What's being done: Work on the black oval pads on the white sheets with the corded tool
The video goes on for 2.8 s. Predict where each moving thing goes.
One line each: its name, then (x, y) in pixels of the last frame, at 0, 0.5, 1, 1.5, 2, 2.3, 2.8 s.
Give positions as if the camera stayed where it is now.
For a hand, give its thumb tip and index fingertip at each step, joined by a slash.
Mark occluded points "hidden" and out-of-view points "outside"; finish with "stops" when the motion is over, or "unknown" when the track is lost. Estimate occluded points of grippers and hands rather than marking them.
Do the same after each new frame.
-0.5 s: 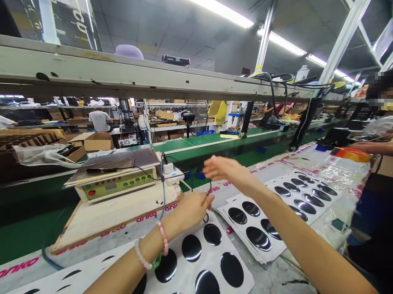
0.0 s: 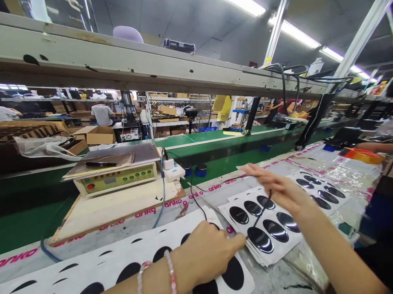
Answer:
black cable with plug tip: (265, 204) (297, 164) (272, 162) (263, 156) (229, 171) (168, 193) (163, 204)
small blue cylinder with black top: (201, 170) (199, 170) (198, 170) (213, 164) (152, 230) (118, 240) (108, 237)
left hand: (227, 243)/(234, 238) (224, 164)/(216, 168) (201, 172)/(194, 164) (216, 169)/(211, 159) (153, 253)/(154, 221) (122, 250)/(130, 220) (49, 244)/(66, 236)
right hand: (257, 175)/(249, 165) (287, 139)/(286, 135) (269, 169)/(269, 163) (262, 169)/(262, 159) (230, 184)/(223, 166) (164, 219)/(166, 209) (169, 205)/(165, 208)

